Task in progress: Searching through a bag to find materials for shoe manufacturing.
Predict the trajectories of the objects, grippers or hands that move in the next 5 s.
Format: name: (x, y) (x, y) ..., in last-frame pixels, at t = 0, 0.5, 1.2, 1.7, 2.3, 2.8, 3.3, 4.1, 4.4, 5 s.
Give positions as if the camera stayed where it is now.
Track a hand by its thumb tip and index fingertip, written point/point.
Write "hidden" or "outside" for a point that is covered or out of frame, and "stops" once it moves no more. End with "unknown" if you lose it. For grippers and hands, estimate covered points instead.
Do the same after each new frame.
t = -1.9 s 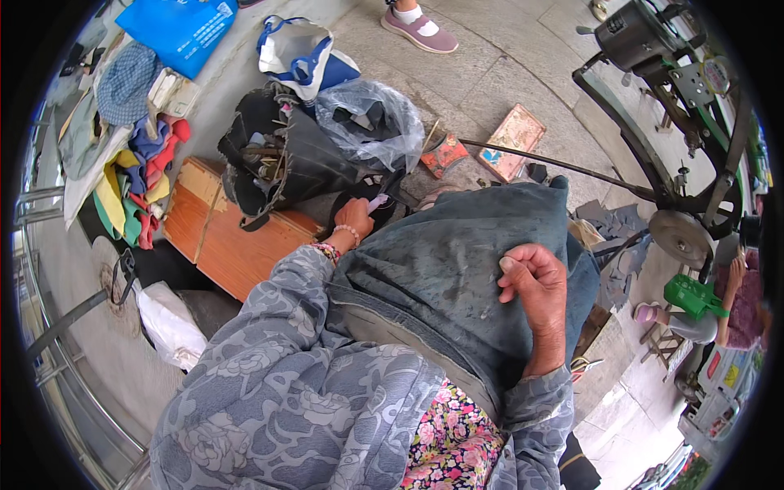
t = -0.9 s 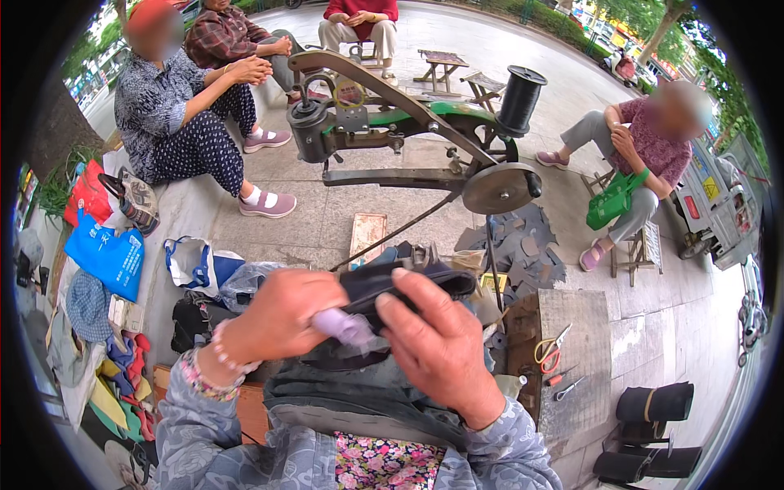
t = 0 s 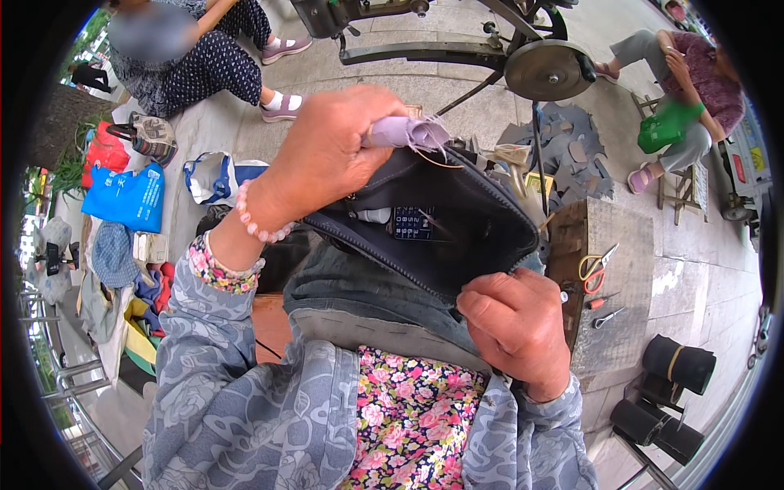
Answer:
dark navy zippered pouch: (423, 227) (441, 235) (411, 230) (399, 205) (316, 265) (333, 198) (400, 206) (415, 232) (402, 227) (363, 234)
small lilac roll: (404, 132) (449, 237) (422, 246) hidden hidden hidden hidden hidden hidden hidden
left hand: (394, 140)/(400, 120) (409, 259)/(437, 223) (298, 253)/(297, 137) (321, 211)/(315, 192) (352, 213)/(346, 210) (363, 227)/(359, 209) (369, 238)/(358, 215) (336, 244)/(331, 230) (350, 211)/(322, 182) (432, 289)/(429, 253)
right hand: (475, 318)/(470, 307) (474, 329)/(464, 314) (547, 284)/(566, 224) (546, 224)/(554, 208) (342, 226)/(319, 198) (345, 252)/(330, 239) (353, 226)/(336, 205) (540, 217)/(538, 205) (603, 224)/(605, 208) (561, 286)/(590, 196)

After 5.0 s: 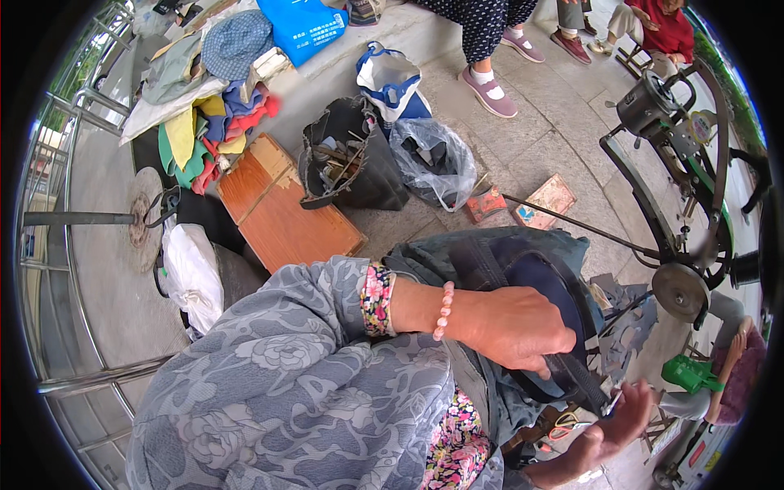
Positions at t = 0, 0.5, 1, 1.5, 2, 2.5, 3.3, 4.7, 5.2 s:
dark navy zippered pouch: (549, 306) (550, 304) (321, 130) (333, 153) (337, 139) (353, 146) stops
left hand: (529, 371)/(549, 346) (527, 312)/(534, 296) (331, 80)/(331, 87) (340, 120)/(334, 113) (337, 147)/(337, 137) (529, 237)/(556, 212) (546, 283)/(569, 268) (538, 291)/(557, 272) (540, 289)/(560, 270)
right hand: (605, 438)/(647, 400) (632, 357)/(637, 323) (590, 346)/(591, 335) (590, 371)/(592, 358) (566, 396)/(572, 384) unknown

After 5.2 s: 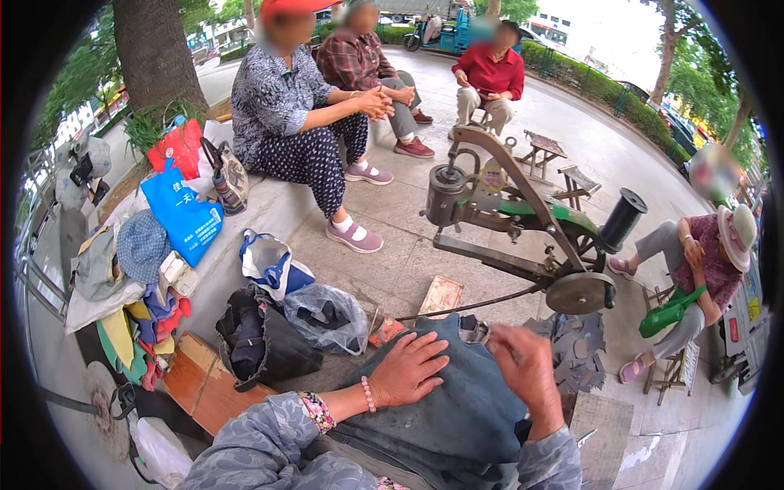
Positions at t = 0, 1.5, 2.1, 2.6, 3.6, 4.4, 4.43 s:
left hand: (439, 382)/(446, 359) (430, 373)/(427, 346) (439, 374)/(439, 349) unknown
right hand: (498, 347)/(497, 330) (583, 319)/(587, 317) (601, 305)/(606, 307) (581, 288)/(585, 296) (590, 291)/(599, 297) (593, 292)/(605, 291) (593, 291)/(604, 290)

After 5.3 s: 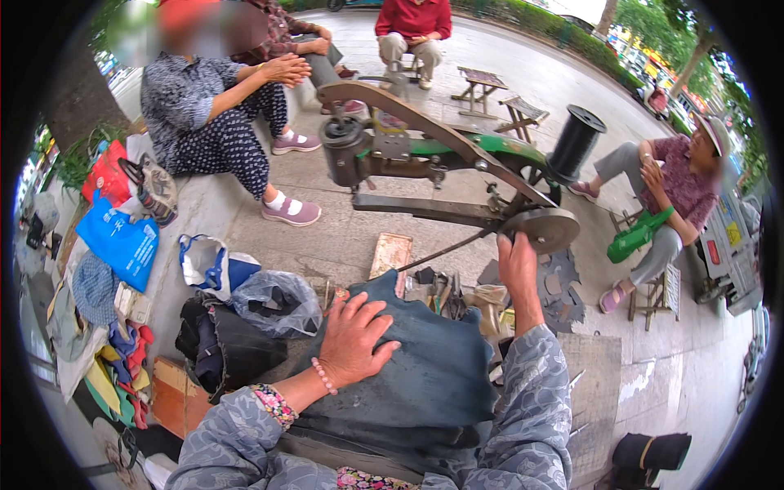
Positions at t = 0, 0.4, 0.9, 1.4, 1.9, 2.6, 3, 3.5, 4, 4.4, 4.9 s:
right hand: (504, 239)/(514, 243) (541, 258)/(550, 259) (555, 251)/(563, 252) (561, 246)/(567, 248) (565, 241)/(571, 245) (541, 225)/(549, 235) (531, 227)/(549, 222) (549, 227)/(563, 226) (538, 256)/(547, 255) (534, 221)/(544, 229) (564, 235)/(574, 241)

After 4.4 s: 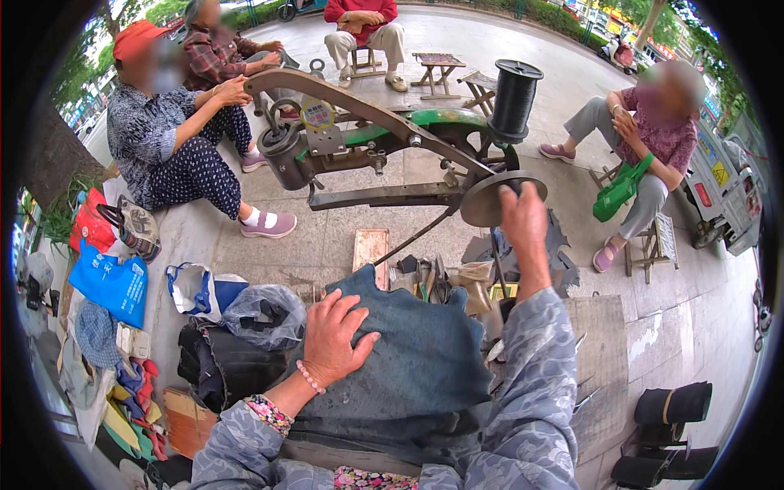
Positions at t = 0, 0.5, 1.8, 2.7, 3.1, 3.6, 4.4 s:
right hand: (498, 191)/(512, 197) (534, 200)/(546, 205) (438, 283)/(434, 297) (517, 247)/(543, 215) (514, 237)/(525, 211) (521, 195)/(529, 186) (387, 310)/(395, 306)

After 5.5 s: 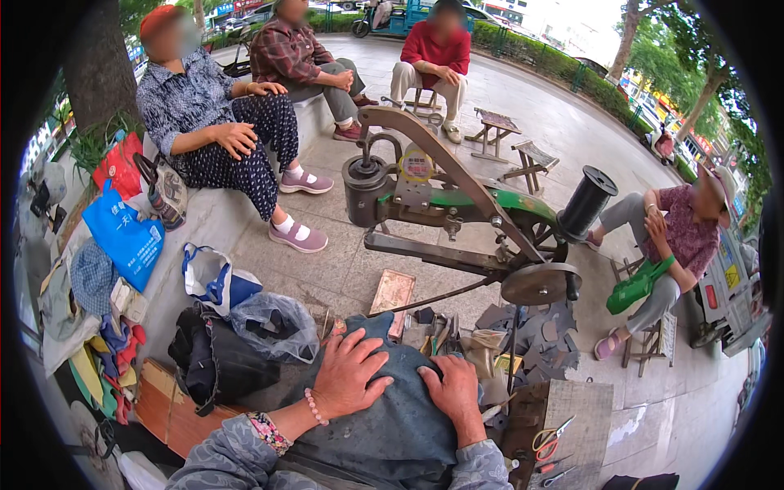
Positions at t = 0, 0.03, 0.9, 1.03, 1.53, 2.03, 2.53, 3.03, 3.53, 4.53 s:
right hand: (422, 370)/(432, 362) (422, 370)/(433, 362) (426, 367)/(436, 360) (426, 367)/(436, 360) (426, 366)/(435, 359) (427, 366)/(436, 359) (504, 319)/(531, 296) (550, 288)/(568, 267) (563, 282)/(576, 268) (564, 296)/(568, 299)

